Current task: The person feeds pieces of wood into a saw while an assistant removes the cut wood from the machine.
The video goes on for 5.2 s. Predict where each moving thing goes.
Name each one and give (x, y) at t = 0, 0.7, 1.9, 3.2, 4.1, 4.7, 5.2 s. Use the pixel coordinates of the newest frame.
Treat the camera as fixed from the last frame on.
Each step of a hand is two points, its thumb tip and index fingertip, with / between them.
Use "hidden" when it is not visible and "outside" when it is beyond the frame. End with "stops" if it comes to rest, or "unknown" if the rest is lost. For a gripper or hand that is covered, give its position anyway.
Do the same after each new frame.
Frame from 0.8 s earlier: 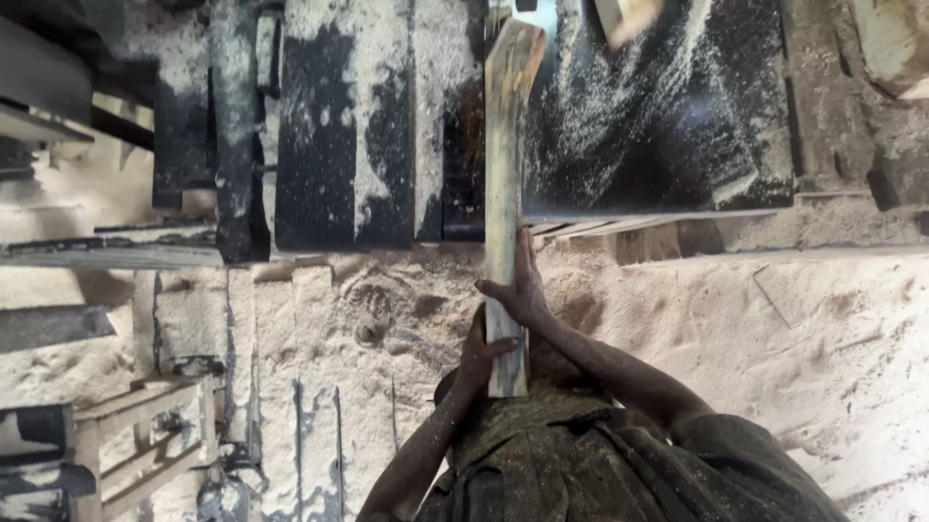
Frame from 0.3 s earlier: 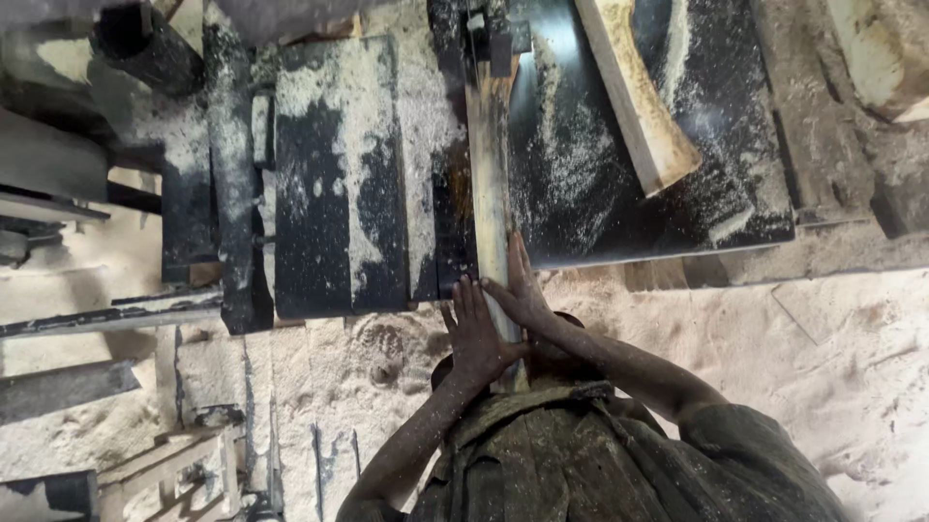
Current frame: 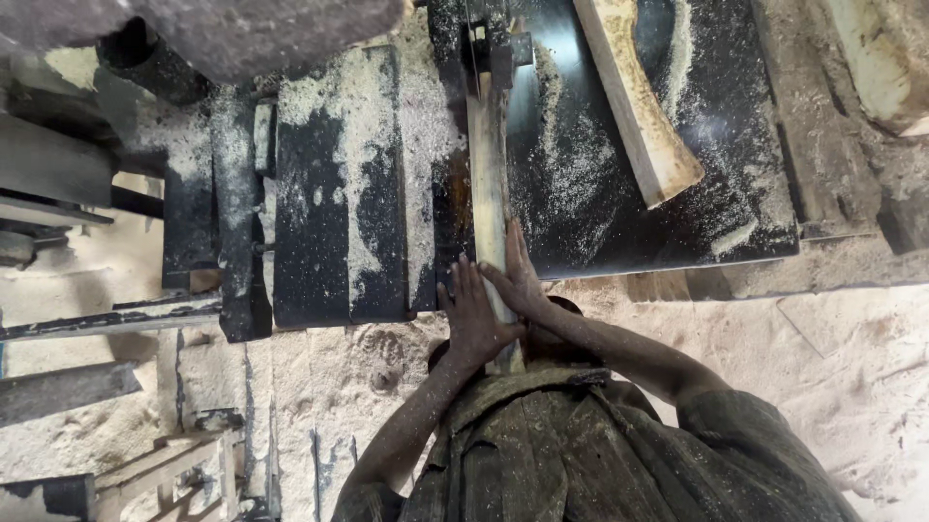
greenish-grey wood piece with bent end: (491, 203) (487, 192) (655, 131) (655, 131) (655, 131) (655, 131) (621, 133)
tan wood piece with flared end: (633, 99) (633, 99) (591, 144) (494, 225) (493, 187) (482, 144) (478, 117)
left hand: (527, 325)/(471, 263) (503, 340)/(487, 300) (520, 288)/(480, 242) (522, 411)/(485, 353) (512, 336)/(480, 284) (493, 247)/(466, 198) (486, 196)/(461, 172)
right hand: (481, 265)/(517, 221) (494, 353)/(511, 309) (579, 205)/(619, 158) (482, 383)/(529, 312) (474, 306)/(519, 243) (457, 218)/(497, 154) (628, 186)/(644, 145)

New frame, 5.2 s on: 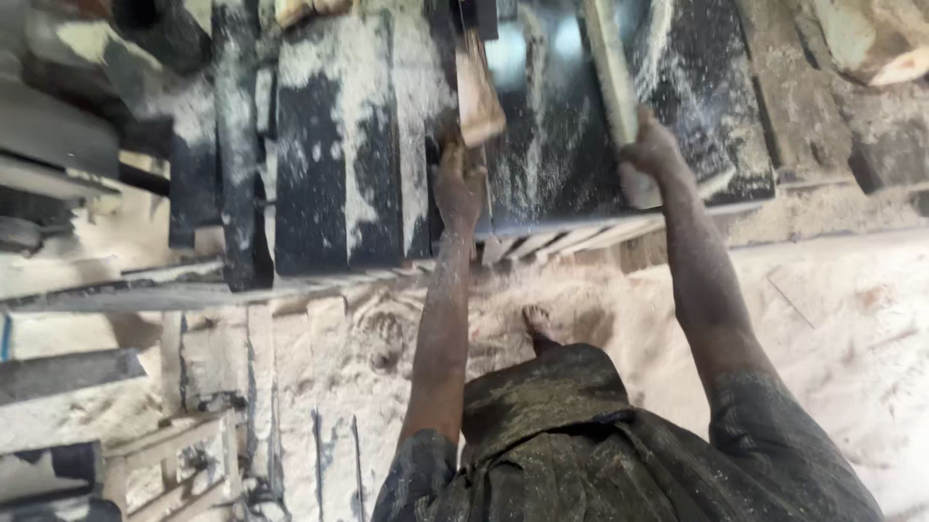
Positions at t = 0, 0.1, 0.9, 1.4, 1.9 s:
greenish-grey wood piece with bent end: (617, 90) (597, 132) (483, 231) (476, 171) (473, 133)
left hand: (486, 165)/(460, 142) (530, 222)/(497, 186) (499, 390)/(491, 366) (501, 324)/(487, 301) (500, 291)/(485, 258)
right hand: (625, 150)/(640, 109) (593, 188)/(614, 145) (480, 346)/(507, 277) (463, 278)/(503, 225) (452, 231)/(495, 177)

